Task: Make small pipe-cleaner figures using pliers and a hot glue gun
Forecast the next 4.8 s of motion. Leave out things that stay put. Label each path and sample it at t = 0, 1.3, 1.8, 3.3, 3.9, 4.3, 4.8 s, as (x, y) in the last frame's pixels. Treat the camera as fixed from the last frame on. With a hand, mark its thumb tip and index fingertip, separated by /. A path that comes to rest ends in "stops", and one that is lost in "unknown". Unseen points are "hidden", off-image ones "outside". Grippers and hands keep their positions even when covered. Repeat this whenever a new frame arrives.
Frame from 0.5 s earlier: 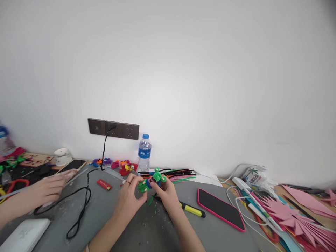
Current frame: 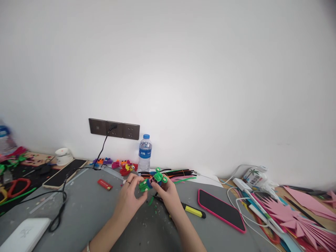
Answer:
green and blue pipe-cleaner figure: (153, 181) (162, 174) (156, 179) (150, 182) stops
right hand: (152, 181)/(153, 181) (164, 174)/(163, 171) (157, 177)/(156, 176) (150, 181)/(152, 183) stops

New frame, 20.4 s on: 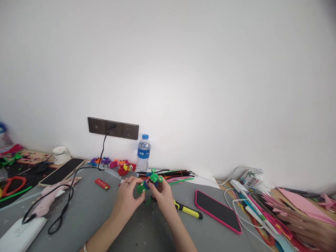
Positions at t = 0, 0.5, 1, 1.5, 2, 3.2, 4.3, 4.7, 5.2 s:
green and blue pipe-cleaner figure: (149, 182) (150, 181) (156, 177) (158, 176) (158, 177) (158, 177) (150, 180) stops
left hand: (140, 189)/(143, 184) (143, 189)/(145, 181) (141, 183)/(143, 185) (141, 184)/(140, 191) (140, 183)/(138, 190) (141, 184)/(140, 190) (144, 189)/(143, 183) (142, 188)/(143, 181) (143, 186)/(144, 177)
right hand: (150, 181)/(151, 183) (151, 180)/(153, 181) (157, 177)/(157, 176) (159, 176)/(159, 175) (159, 175)/(159, 175) (159, 175)/(160, 175) (151, 180)/(151, 180) stops

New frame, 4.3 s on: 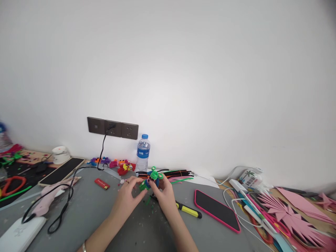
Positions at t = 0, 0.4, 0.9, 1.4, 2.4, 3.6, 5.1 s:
green and blue pipe-cleaner figure: (150, 180) (148, 181) (148, 179) (146, 175) stops
right hand: (151, 180)/(151, 180) (149, 180)/(151, 182) (151, 179)/(153, 182) (146, 186)/(145, 178) stops

